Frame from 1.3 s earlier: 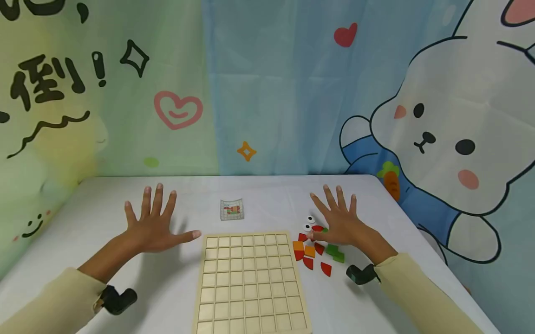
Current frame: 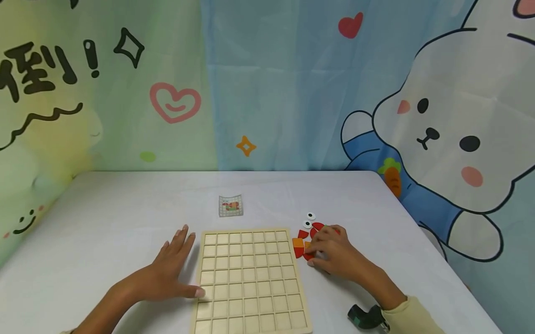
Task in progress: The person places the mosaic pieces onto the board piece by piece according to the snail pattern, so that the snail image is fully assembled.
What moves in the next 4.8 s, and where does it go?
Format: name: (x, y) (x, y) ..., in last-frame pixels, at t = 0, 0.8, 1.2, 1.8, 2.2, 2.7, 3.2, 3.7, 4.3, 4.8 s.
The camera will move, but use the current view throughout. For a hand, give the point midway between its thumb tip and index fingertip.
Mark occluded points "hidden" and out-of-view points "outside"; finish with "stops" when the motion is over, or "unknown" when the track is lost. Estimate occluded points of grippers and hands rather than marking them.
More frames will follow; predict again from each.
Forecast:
red quarter-circle tile: (308, 256) (310, 245) hidden hidden hidden (284, 247) (274, 251) (272, 259) stops
right hand: (312, 256) (315, 243) (314, 240) (305, 233) (296, 234) (287, 241) (278, 245) (276, 251) (276, 254) (277, 256)

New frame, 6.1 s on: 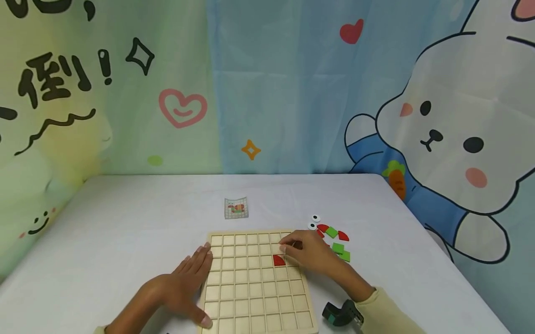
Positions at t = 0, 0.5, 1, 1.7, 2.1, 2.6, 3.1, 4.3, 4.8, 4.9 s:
red quarter-circle tile: (308, 234) (307, 235) (306, 235) (308, 233) (305, 234) (302, 235) (300, 234) (284, 264) (281, 270) (280, 270)
right hand: (286, 244) (307, 229) (310, 231) (312, 231) (308, 233) (306, 231) (305, 231) (290, 257) (286, 263) (286, 263)

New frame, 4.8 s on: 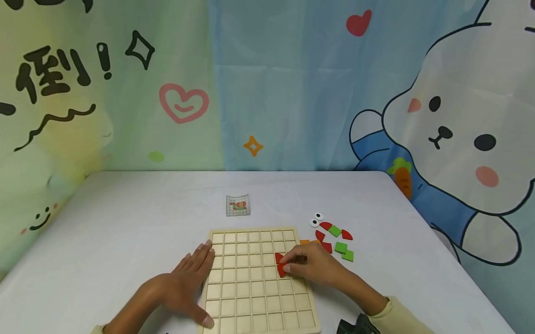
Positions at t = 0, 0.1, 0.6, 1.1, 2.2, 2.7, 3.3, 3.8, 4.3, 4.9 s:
right hand: (288, 263) (288, 263) (287, 267) (288, 268) (289, 264) (297, 258) (315, 242) (319, 242) stops

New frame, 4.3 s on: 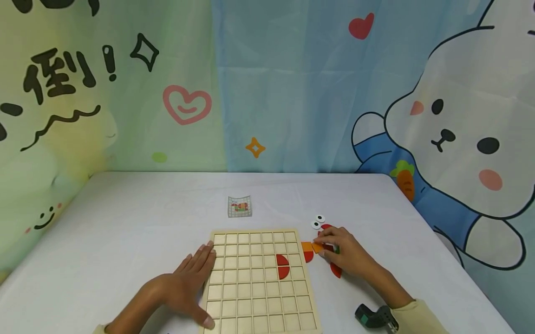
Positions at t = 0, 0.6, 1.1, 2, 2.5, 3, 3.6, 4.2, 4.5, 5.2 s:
orange square tile: (318, 247) (318, 247) (319, 241) (298, 245) (288, 250) (276, 255) (271, 260) stops
right hand: (322, 244) (322, 245) (323, 240) (301, 243) (292, 249) (280, 253) (275, 256) (273, 258) (273, 258) (279, 253)

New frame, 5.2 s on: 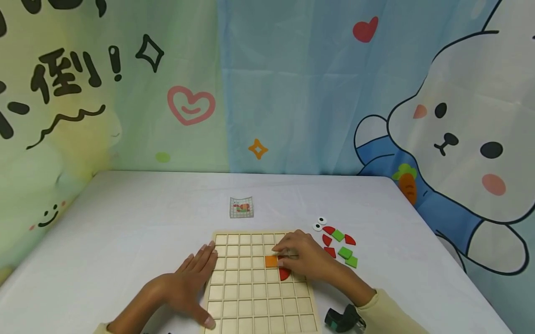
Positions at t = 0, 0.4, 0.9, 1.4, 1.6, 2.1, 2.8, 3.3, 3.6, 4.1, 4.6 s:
right hand: (281, 254) (292, 251) (303, 246) (313, 245) (314, 244) (319, 242) (322, 243) (321, 245) (321, 244) (319, 240) (318, 239)

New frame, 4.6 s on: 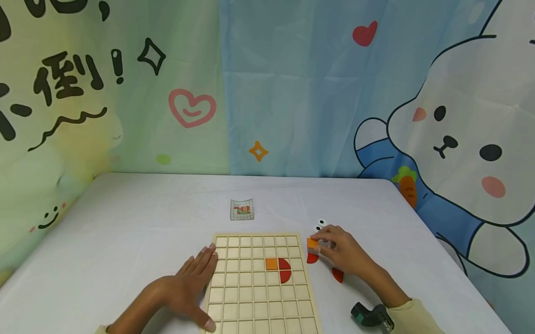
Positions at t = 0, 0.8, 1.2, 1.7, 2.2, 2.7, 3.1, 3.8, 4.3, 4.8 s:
orange square tile: (313, 243) (307, 243) (295, 250) (280, 271) (275, 278) stops
right hand: (319, 241) (313, 241) (302, 247) (286, 267) (281, 274) (282, 273) (282, 273) (282, 272) (284, 271) (292, 258)

